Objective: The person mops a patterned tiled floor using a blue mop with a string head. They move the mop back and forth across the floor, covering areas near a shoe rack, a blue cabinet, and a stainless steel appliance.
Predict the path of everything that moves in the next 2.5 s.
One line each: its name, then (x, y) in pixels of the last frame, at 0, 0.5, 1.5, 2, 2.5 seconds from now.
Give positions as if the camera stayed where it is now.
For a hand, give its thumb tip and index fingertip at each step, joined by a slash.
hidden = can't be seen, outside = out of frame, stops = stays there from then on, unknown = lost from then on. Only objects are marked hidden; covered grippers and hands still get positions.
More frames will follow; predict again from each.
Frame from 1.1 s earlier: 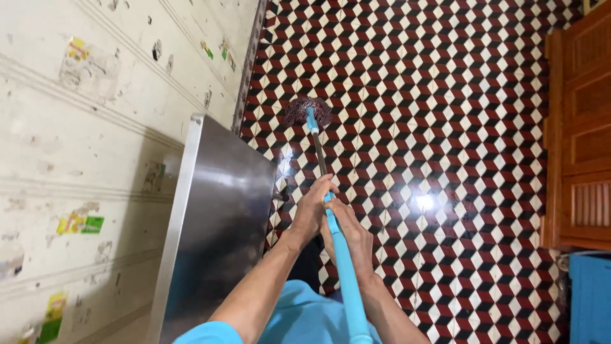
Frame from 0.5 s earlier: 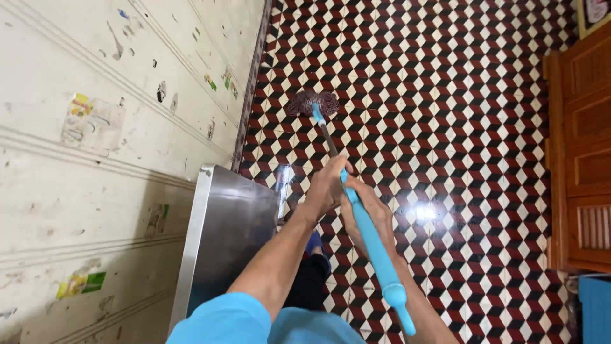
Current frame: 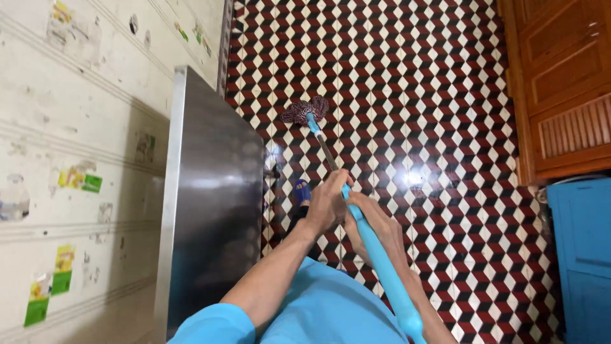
blue string mop: (346, 191) (350, 185) (382, 163) (436, 268) (415, 163)
left hand: (351, 208)/(353, 189) (351, 206)/(358, 186) (378, 183)/(383, 162) (430, 276)/(436, 262) (413, 154)/(415, 166)
right hand: (347, 215)/(344, 201) (348, 211)/(349, 197) (381, 184)/(383, 169) (441, 309)/(445, 288) (416, 187)/(415, 173)

